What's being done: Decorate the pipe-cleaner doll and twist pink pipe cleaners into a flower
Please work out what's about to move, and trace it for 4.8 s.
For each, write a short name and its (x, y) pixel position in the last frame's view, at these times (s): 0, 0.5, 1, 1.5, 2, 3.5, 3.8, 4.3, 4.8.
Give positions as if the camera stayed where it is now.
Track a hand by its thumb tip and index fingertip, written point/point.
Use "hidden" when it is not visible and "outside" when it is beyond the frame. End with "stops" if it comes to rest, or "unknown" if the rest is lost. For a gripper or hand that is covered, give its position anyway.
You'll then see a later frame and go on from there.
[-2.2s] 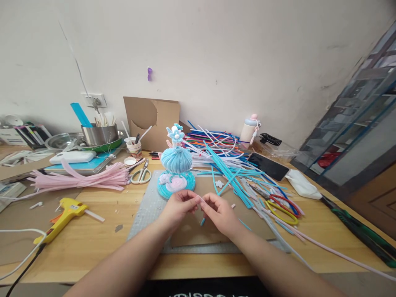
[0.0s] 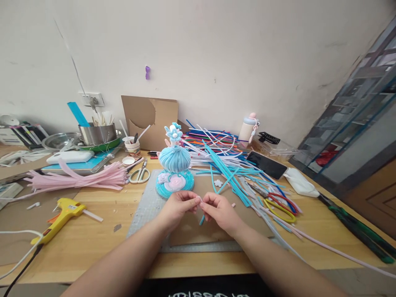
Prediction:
pink pipe cleaner: (200, 200) (198, 197) (196, 193) (195, 194) (193, 193) (204, 230) (193, 221) (175, 229) (201, 201)
left hand: (201, 198)/(200, 202) (198, 195)/(197, 195) (198, 195)/(199, 199) (200, 196)/(198, 201) (197, 197)/(196, 198) (207, 217)/(202, 221) (203, 203)/(200, 208) (203, 204)/(200, 205) (197, 202)/(199, 203)
right hand: (199, 202)/(203, 207) (199, 202)/(200, 206) (200, 201)/(199, 203) (200, 205)/(201, 207) (200, 204)/(196, 201) (198, 207)/(202, 209) (202, 200)/(207, 201) (201, 199)/(206, 211) (201, 199)/(206, 210)

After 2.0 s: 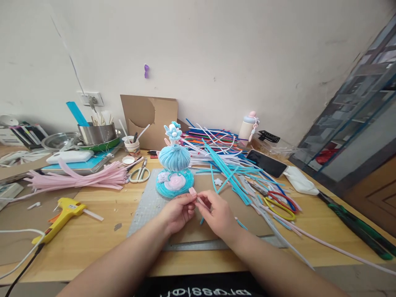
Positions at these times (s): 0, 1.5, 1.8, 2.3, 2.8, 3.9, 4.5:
pink pipe cleaner: (193, 192) (204, 229) (193, 219) (175, 228) (201, 200) (203, 197) (201, 200)
left hand: (196, 196)/(196, 197) (207, 216)/(202, 219) (202, 201)/(200, 207) (203, 203)/(199, 203) (196, 201)/(198, 201) (201, 204)/(208, 195) (197, 201)/(201, 201)
right hand: (199, 203)/(196, 200) (197, 206)/(202, 208) (201, 198)/(207, 200) (200, 197)/(205, 209) (201, 197)/(206, 209) (204, 194)/(206, 206) (202, 199)/(206, 210)

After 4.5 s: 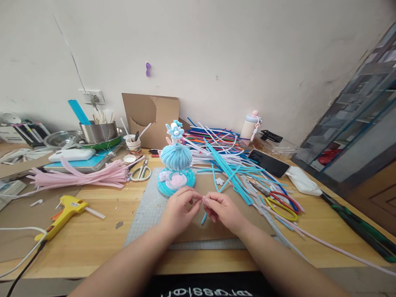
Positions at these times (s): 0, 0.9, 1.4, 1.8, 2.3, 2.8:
pink pipe cleaner: (203, 200) (201, 198) (195, 221) (203, 219) (204, 220) (208, 217)
right hand: (203, 198)/(208, 210) (202, 199)/(204, 210) (201, 203)/(201, 213) (202, 200)/(202, 211) (201, 204)/(199, 216) (200, 203)/(200, 209)

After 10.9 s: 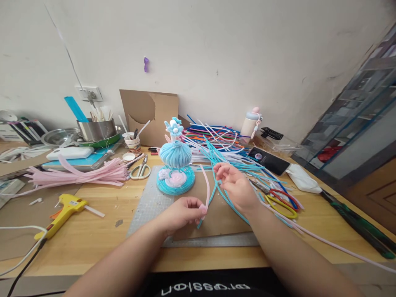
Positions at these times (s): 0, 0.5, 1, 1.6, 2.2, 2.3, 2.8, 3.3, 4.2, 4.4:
pink pipe cleaner: (207, 196) (199, 197) (199, 195) (198, 197) (199, 199) (199, 199) (198, 198) (199, 199) (197, 196) (196, 196)
left hand: (209, 210)/(204, 216) (204, 199)/(201, 204) (202, 195)/(202, 202) (203, 196)/(204, 204) (203, 198)/(204, 205) (203, 198)/(204, 205) (203, 197)/(203, 204) (204, 199)/(202, 208) (201, 194)/(199, 197) (200, 193)/(198, 195)
right hand: (219, 183)/(219, 175) (203, 197)/(199, 200) (203, 194)/(203, 197) (204, 196)/(203, 199) (204, 196)/(204, 201) (204, 197)/(205, 202) (203, 195)/(203, 200) (201, 197)/(205, 202) (202, 193)/(200, 196) (202, 193)/(201, 195)

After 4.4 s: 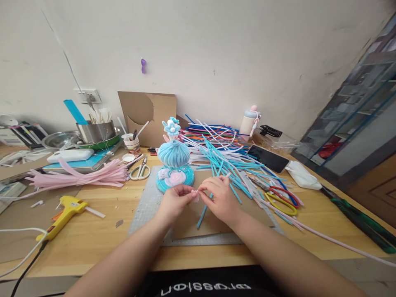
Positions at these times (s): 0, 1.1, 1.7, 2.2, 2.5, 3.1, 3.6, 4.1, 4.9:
pink pipe cleaner: (195, 195) (195, 191) (195, 194) (198, 190) (196, 199) (195, 203) (197, 192) (199, 191) (201, 199)
right hand: (201, 191)/(200, 194) (201, 192)/(199, 193) (198, 195)/(194, 197) (196, 188)/(198, 198) (197, 195)/(197, 201) (196, 199)/(198, 205) (198, 191)/(202, 197) (197, 192)/(199, 196) (198, 194)/(198, 200)

